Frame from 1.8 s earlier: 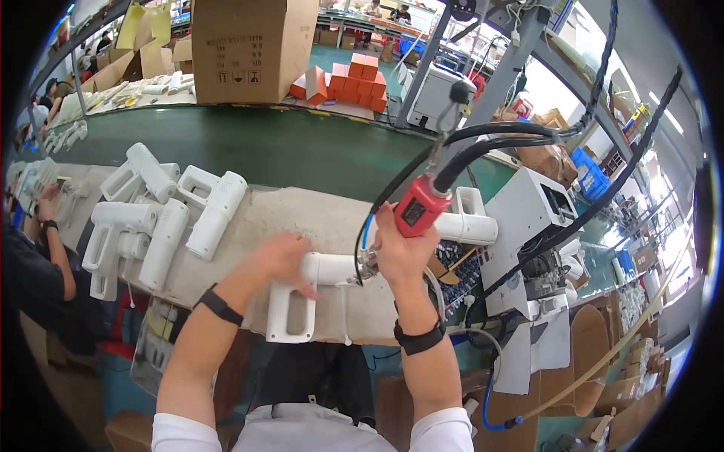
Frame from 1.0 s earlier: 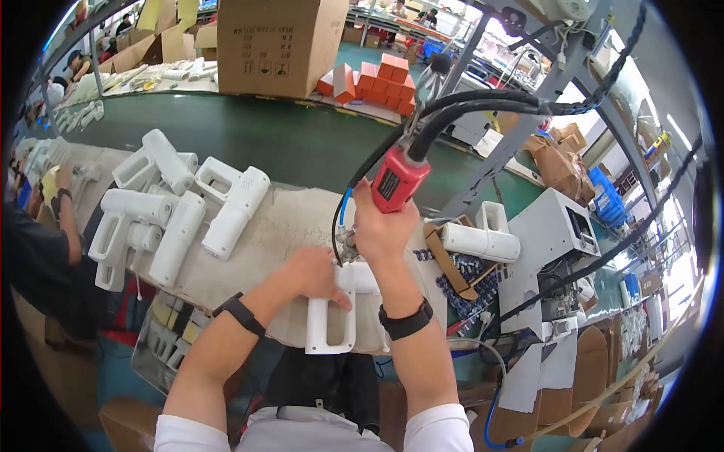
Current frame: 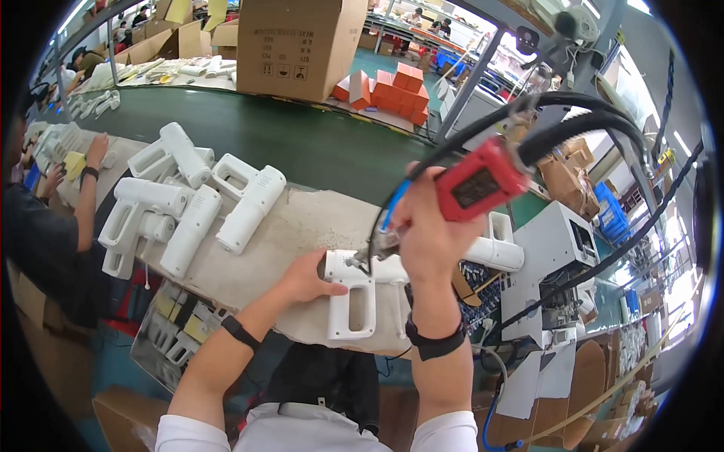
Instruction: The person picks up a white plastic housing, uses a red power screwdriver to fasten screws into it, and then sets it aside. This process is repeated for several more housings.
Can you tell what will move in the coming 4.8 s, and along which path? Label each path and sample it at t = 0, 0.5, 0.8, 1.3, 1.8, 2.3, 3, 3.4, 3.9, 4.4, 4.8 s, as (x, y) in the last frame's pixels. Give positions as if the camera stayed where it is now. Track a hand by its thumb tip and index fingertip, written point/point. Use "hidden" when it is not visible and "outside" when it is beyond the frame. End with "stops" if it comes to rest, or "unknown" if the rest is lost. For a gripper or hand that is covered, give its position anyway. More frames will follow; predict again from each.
red power screwdriver: (477, 183) (391, 167) (386, 181) (405, 192) (461, 193) (401, 206) (444, 216) (478, 214) (382, 214) (505, 175) (441, 196)
white plastic housing: (364, 278) (359, 280) (360, 275) (358, 279) (367, 270) (365, 285) (364, 232) (363, 231) (338, 233) (302, 300) (461, 438)
left hand: (347, 291)/(333, 258) (347, 290)/(338, 273) (350, 287)/(338, 258) (352, 297)/(335, 247) (352, 296)/(329, 248) (360, 303)/(339, 249) (346, 261)/(325, 220) (346, 260)/(324, 221) (344, 259)/(327, 222) (261, 317)/(263, 270) (443, 423)/(454, 408)
right hand: (411, 173)/(413, 176) (352, 164)/(353, 168) (350, 175)/(354, 179) (355, 189)/(356, 194) (394, 184)/(394, 186) (365, 201)/(368, 210) (404, 211)/(407, 216) (408, 208)/(411, 207) (341, 214)/(346, 216) (487, 195)/(500, 179) (429, 237)/(438, 232)

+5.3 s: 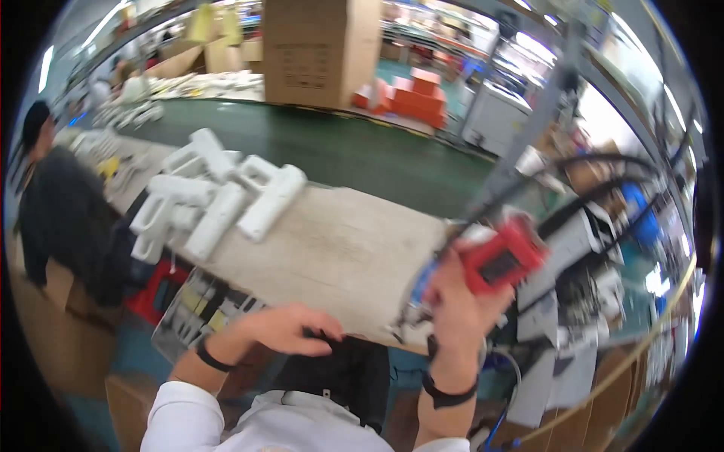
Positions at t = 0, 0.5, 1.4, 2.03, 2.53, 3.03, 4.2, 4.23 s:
red power screwdriver: (501, 258) (495, 267) (522, 236) (467, 198) (483, 202) (444, 208) (469, 175) (475, 176)
white plastic housing: (173, 197) (177, 198) (290, 255) (327, 264) (328, 264) (334, 265) (365, 266) (367, 267)
left hand: (325, 348)/(337, 334) (190, 213)/(207, 186) (338, 284)/(355, 254) (376, 298)/(374, 267) (380, 289)/(373, 263) (359, 292)/(363, 250) (370, 292)/(358, 253) (371, 292)/(360, 254)
right hand: (446, 251)/(454, 246) (446, 261)/(452, 259) (468, 216)/(473, 214) (423, 190)/(427, 195) (431, 189)/(436, 198) (405, 205)/(409, 211) (402, 169)/(407, 177) (407, 170)/(412, 177)

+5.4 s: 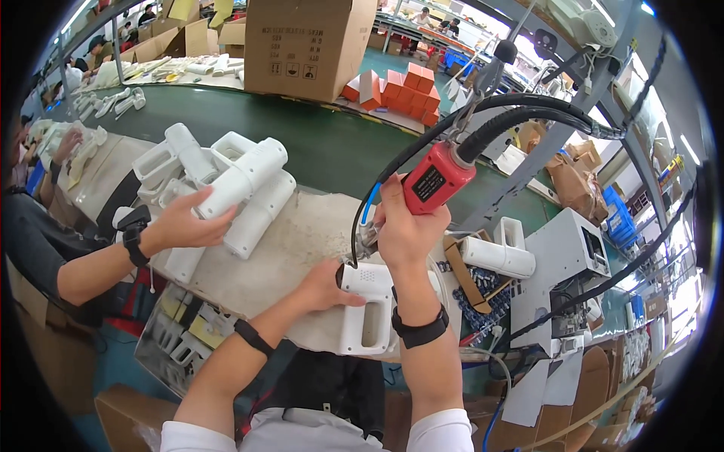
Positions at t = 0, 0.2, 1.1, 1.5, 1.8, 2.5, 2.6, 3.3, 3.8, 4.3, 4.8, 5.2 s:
red power screwdriver: (436, 179) (416, 179) (397, 204) (483, 204) (426, 217) (470, 232) (456, 229) (420, 230) (545, 219) (500, 204) (513, 318) (521, 327)
white plastic housing: (378, 290) (374, 290) (375, 286) (384, 278) (382, 290) (379, 241) (377, 242) (360, 243) (337, 278) outside hidden hidden
left hand: (362, 304)/(355, 276) (362, 305)/(355, 278) (371, 307)/(367, 260) (369, 303)/(348, 253) (376, 310)/(357, 258) (362, 268)/(341, 225) (361, 269)/(341, 227) (360, 268)/(342, 227) (300, 291)/(295, 247) (450, 429)/(458, 421) (329, 325)/(329, 312) (237, 218)/(224, 180)
right hand: (388, 175)/(390, 180) (377, 178)/(377, 185) (359, 205)/(366, 212) (424, 197)/(425, 200) (391, 212)/(394, 223) (434, 223)/(434, 230) (415, 225)/(416, 232) (375, 225)/(380, 230) (506, 217)/(506, 211) (478, 240)/(487, 233) (461, 315)/(479, 293) (463, 327)/(496, 301)

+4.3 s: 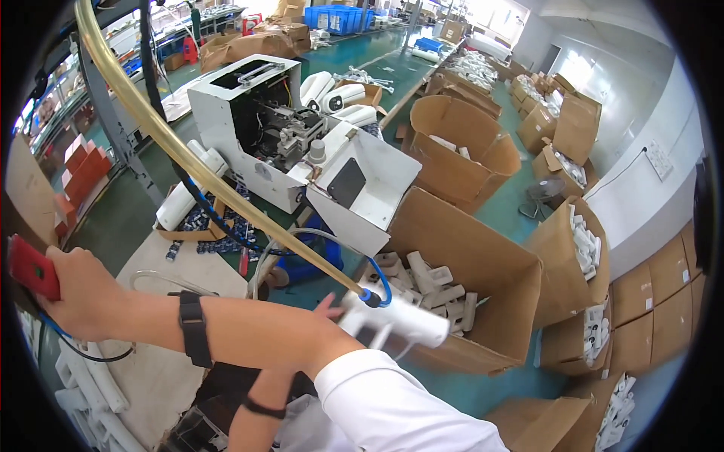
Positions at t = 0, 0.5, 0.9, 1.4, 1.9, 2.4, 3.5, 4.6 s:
red power screwdriver: (34, 269) (127, 269) (142, 262) (149, 258) (174, 232) (126, 227) (94, 197) (67, 240)
white plastic housing: (84, 371) (84, 371) (80, 365) (108, 357) (152, 340) (159, 345) (162, 346) (168, 329)
left hand: (328, 327)/(334, 308) (162, 383)/(156, 376) (105, 393)/(82, 386) (145, 405)/(111, 389) (184, 365)/(163, 325) (178, 323)/(157, 311) (179, 317)/(160, 312) (179, 349)/(149, 331)
right hand: (49, 294)/(56, 275) (113, 314)/(109, 285) (126, 316)/(133, 264) (133, 298)/(140, 261) (153, 270)/(164, 242) (108, 261)/(110, 225) (79, 241)/(84, 240) (59, 275)/(67, 274)

